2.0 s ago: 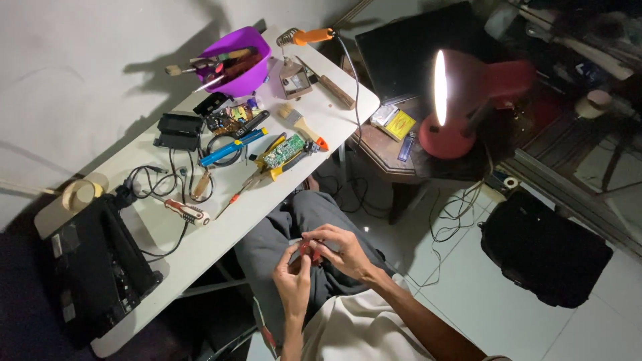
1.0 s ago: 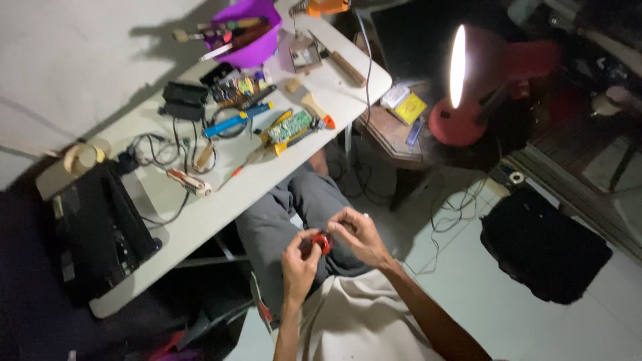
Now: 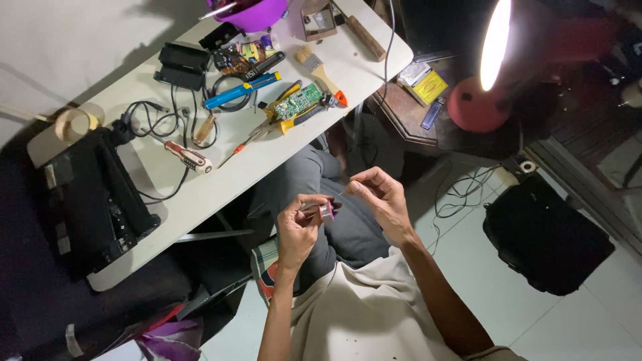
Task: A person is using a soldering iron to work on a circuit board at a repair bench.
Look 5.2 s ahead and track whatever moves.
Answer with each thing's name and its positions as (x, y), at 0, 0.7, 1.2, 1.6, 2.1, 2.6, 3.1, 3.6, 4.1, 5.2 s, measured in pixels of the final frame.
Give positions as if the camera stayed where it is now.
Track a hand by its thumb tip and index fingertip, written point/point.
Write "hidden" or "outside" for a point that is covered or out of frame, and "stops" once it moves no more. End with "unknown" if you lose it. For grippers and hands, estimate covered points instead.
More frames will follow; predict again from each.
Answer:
red solder wire spool: (327, 211) (330, 186) (331, 178) (334, 180) (340, 177) (342, 178) (339, 181) (333, 182) (321, 189) (270, 123)
yellow and black pliers: (279, 121) (279, 121) (279, 121) (279, 121) (279, 121) (279, 121) (279, 121) (279, 121) (279, 121) (291, 117)
wooden paintbrush with orange tip: (320, 74) (320, 74) (320, 74) (320, 74) (320, 74) (320, 74) (320, 74) (320, 74) (320, 74) (319, 55)
left hand: (326, 208)/(328, 203) (332, 184)/(334, 176) (331, 178)/(336, 168) (335, 182)/(339, 170) (355, 189)/(347, 166) (355, 193)/(348, 172) (352, 195)/(343, 174) (347, 192)/(338, 170) (343, 187)/(331, 179) (291, 120)/(276, 111)
right hand: (352, 185)/(350, 182) (338, 193)/(336, 182) (337, 172)/(336, 170) (340, 165)/(342, 165) (344, 167)/(349, 168) (352, 170)/(356, 171) (347, 186)/(347, 181) (352, 178)/(350, 174) (339, 176)/(340, 174) (341, 96)/(341, 80)

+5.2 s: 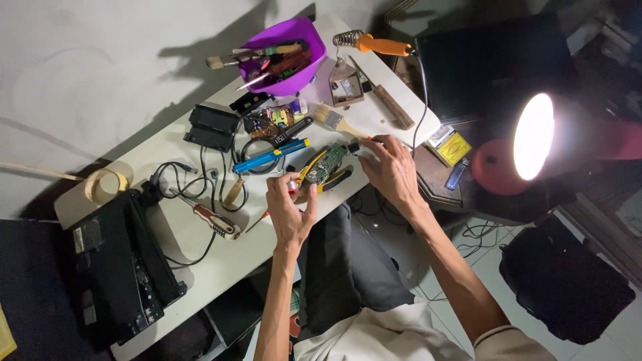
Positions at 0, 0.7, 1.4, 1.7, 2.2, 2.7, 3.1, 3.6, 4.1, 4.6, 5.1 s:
red solder wire spool: (293, 187) (288, 191) (291, 188) (292, 189) (291, 191) (292, 191) (305, 209) (322, 234) (278, 217) (284, 212) (287, 203)
orange soldering iron: (380, 45) (380, 45) (380, 45) (380, 45) (380, 45) (380, 45) (380, 45) (380, 45) (380, 45) (380, 64) (408, 96)
left hand: (314, 185)/(299, 175) (324, 191)/(294, 176) (332, 196)/(302, 176) (335, 197)/(299, 176) (330, 196)/(302, 178) (330, 196)/(302, 177) (286, 194)/(291, 190) (330, 222)/(333, 227) (289, 204)/(296, 210) (292, 198)/(293, 194) (299, 192)/(297, 194)
right hand: (362, 158)/(362, 144) (336, 162)/(329, 149) (348, 177)/(336, 156) (345, 175)/(335, 155) (337, 180)/(324, 159) (335, 181)/(322, 157) (354, 194)/(351, 180) (339, 221)/(339, 220) (359, 181)/(358, 178) (367, 74)/(389, 53) (392, 100)/(398, 90)

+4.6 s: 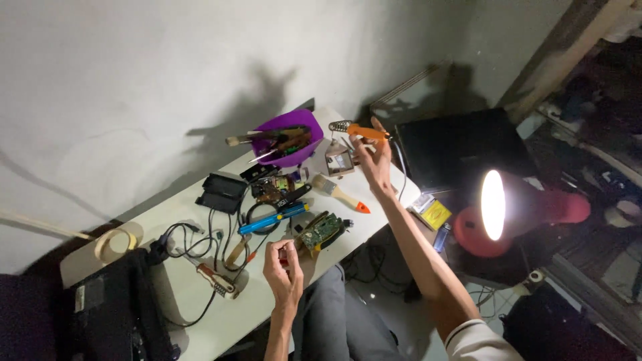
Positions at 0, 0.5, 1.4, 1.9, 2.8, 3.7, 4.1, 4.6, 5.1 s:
red solder wire spool: (284, 259) (287, 251) (306, 237) (306, 230) stops
orange soldering iron: (363, 131) (384, 156) (380, 262) (378, 263) (374, 262) stops
left hand: (292, 246)/(293, 242) (298, 239)/(296, 242) (316, 230)/(313, 233) (317, 228)/(314, 226) stops
right hand: (353, 139)/(370, 122) (374, 159)/(378, 151) (377, 266)/(376, 255) (370, 268)/(370, 257) (367, 268)/(367, 257) stops

